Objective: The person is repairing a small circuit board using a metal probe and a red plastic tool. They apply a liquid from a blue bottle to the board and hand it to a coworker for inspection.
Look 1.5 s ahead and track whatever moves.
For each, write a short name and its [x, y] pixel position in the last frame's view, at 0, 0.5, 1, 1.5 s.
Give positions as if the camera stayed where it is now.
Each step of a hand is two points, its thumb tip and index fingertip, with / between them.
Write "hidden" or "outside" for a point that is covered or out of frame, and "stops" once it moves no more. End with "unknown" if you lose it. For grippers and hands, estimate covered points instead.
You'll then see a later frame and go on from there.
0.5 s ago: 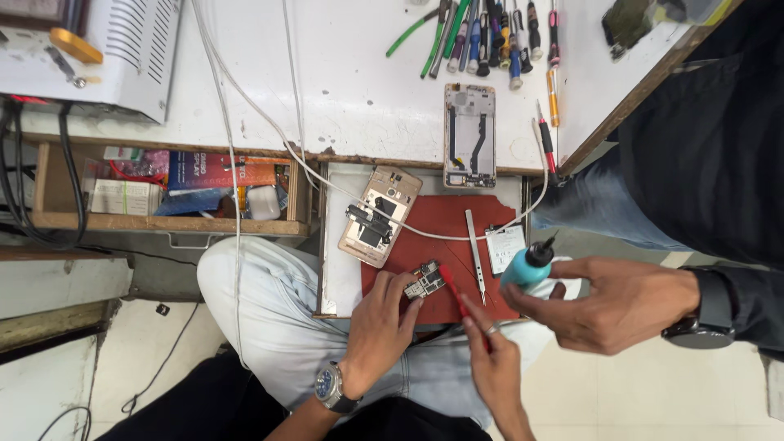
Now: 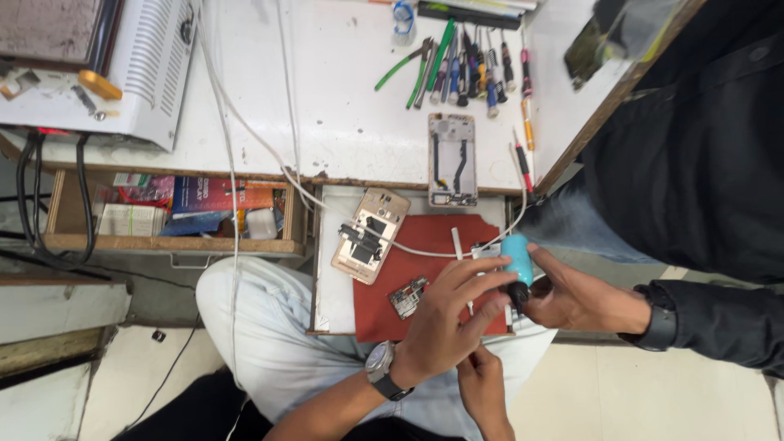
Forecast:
blue squeeze bottle with black nozzle: [517, 266] [565, 182] [461, 153] [370, 89]
left hand: [507, 313]/[505, 272] [575, 223]/[591, 178] [488, 173]/[489, 154] [386, 82]/[393, 80]
right hand: [458, 350]/[454, 347] [527, 230]/[522, 225] [499, 151]/[469, 156] [506, 208]/[471, 212]

